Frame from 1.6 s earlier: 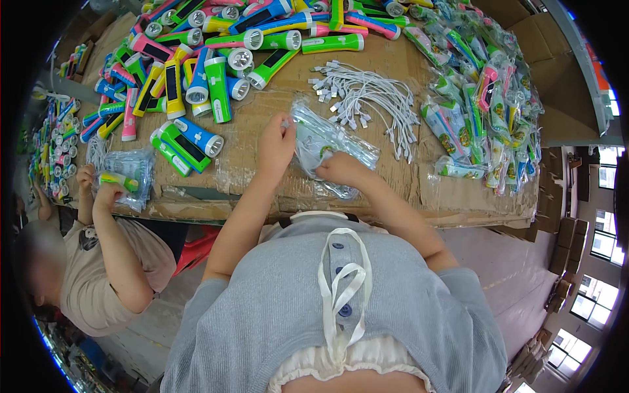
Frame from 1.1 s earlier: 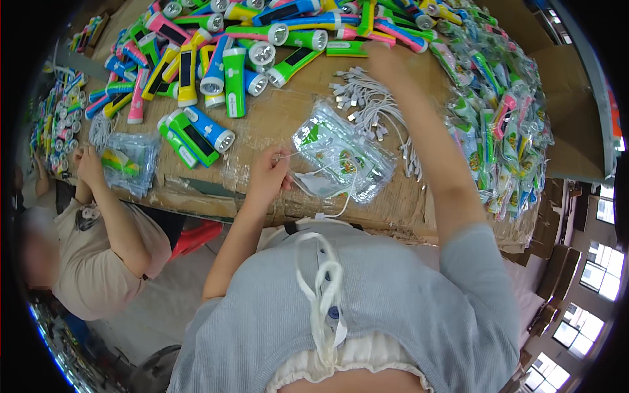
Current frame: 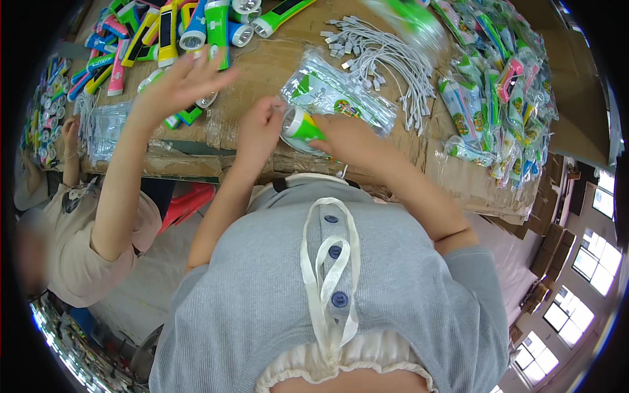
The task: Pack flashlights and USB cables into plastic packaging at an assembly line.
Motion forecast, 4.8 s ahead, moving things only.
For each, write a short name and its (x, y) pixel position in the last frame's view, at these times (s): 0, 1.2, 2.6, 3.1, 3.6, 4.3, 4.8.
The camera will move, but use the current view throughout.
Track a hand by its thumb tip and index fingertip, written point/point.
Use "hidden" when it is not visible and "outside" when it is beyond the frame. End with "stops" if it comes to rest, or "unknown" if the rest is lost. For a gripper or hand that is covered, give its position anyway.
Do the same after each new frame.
green and yellow flashlight: (313, 128) (291, 145) (498, 57) (377, 116) (480, 85) (536, 89) (536, 89)
clear printed plastic bag: (307, 138) (291, 140) (497, 54) (377, 114) (484, 89) (533, 94) (533, 94)
clear printed plastic bag: hidden hidden hidden hidden (341, 110) (335, 121) (328, 122)
stack of clear printed bags: (339, 98) (339, 98) (339, 98) (339, 98) (339, 98) (342, 114) (332, 118)
white USB cable: (313, 149) (300, 128) hidden hidden hidden hidden hidden
left hand: (281, 112)/(283, 107) (243, 123)/(242, 113) (308, 100)/(313, 81) (380, 97)/(384, 82) (306, 85)/(307, 75) (327, 110)/(330, 99) (305, 105)/(305, 100)
right hand: (310, 147)/(313, 125) (336, 151)/(336, 143) (500, 80)/(502, 81) (403, 102)/(404, 97) (518, 106)/(518, 104) (342, 112)/(344, 105) (368, 119)/(370, 116)

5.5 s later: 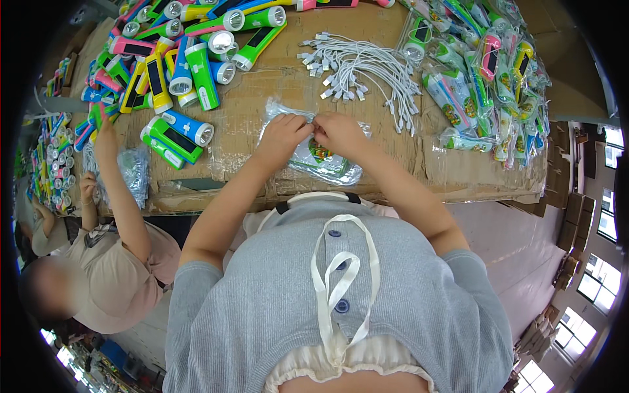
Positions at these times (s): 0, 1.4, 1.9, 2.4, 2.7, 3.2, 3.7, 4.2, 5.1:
green and blue flashlight: (202, 77) (202, 77) (202, 77) (197, 77) (255, 81) (291, 153) (292, 148) (508, 48) hidden
clear printed plastic bag: (318, 150) (327, 148) (303, 155) (295, 169) (298, 163) (291, 157) (307, 146) (512, 50) hidden
white USB cable: hidden (370, 137) (302, 159) (298, 171) (302, 167) hidden hidden hidden hidden
left hand: (301, 140)/(309, 130) (296, 127)/(296, 122) (268, 133)/(268, 129) (269, 145)/(272, 141) (264, 140)/(267, 138) (252, 144)/(250, 140) (320, 143)/(315, 138) (321, 119)/(324, 105) (324, 108)/(323, 105)
right hand: (317, 135)/(320, 131) (380, 98)/(372, 109) (312, 147)/(317, 142) (187, 87)/(210, 65) (253, 110)/(257, 76) (338, 155)/(334, 142) (341, 140)/(348, 131) (543, 66)/(550, 67) (342, 117)/(344, 114)

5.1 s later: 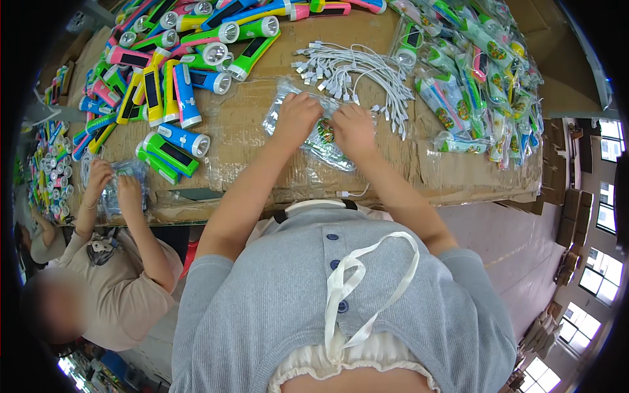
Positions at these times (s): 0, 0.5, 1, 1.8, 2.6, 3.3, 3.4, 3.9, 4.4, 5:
green and yellow flashlight: (253, 53) (253, 53) (253, 53) (253, 53) (253, 53) (254, 66) (257, 65) (295, 165) (289, 171) (474, 100)
clear printed plastic bag: (322, 133) (322, 146) (323, 146) (314, 146) (307, 149) (301, 165) (302, 166) (302, 171) (300, 167) (476, 102)
white USB cable: (366, 187) (366, 187) (366, 187) (405, 82) (305, 155) (299, 173) (301, 175) (307, 186) hidden hidden
left hand: (318, 115)/(317, 113) (317, 133)/(318, 129) (308, 142)/(307, 137) (293, 137)/(285, 120) (284, 137)/(281, 136) (269, 149)/(268, 152) (269, 149)/(268, 152) (277, 152)/(272, 153) (326, 160)/(320, 156) (316, 125)/(324, 112)
right hand: (336, 124)/(338, 121) (328, 137)/(330, 132) (326, 120)/(328, 117) (385, 120)/(384, 119) (321, 148)/(322, 149) (269, 70)/(265, 53) (273, 74)/(272, 55) (318, 175)/(321, 161) (332, 160)/(334, 151) (484, 115)/(495, 112)

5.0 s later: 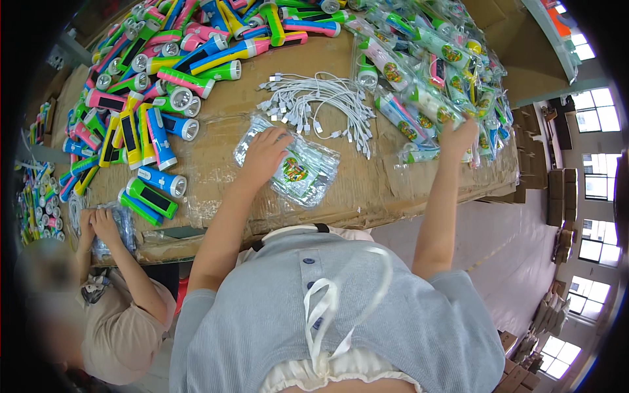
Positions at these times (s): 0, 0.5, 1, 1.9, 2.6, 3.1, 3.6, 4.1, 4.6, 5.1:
blue and green flashlight: (173, 105) (173, 105) (173, 105) (173, 105) (173, 105) (173, 105) (173, 105) (173, 105) (179, 103) (242, 132)
clear printed plastic bag: (290, 167) (281, 186) (283, 190) (281, 198) (276, 199) (266, 197) (269, 187) (259, 183) (231, 194) (238, 196)
white USB cable: hidden hidden hidden hidden hidden (334, 91) (333, 58) (273, 183) (268, 189) (268, 193)
left hand: (285, 154)/(291, 141) (279, 173)/(273, 169) (279, 178)/(275, 175) (277, 181)/(272, 178) (275, 173)/(270, 176) (260, 205)/(244, 196) (249, 163)/(247, 152) (235, 168)/(234, 156) (228, 183)/(227, 173) (232, 180)/(228, 173)
right hand: (449, 119)/(460, 113) (290, 170)/(291, 164) (289, 177)/(292, 174) (293, 184)/(290, 184) (280, 181)/(284, 177) (332, 102)/(330, 94) (358, 81)/(354, 80) (298, 190)/(295, 188) (191, 102)/(174, 84) (227, 117)/(231, 95)

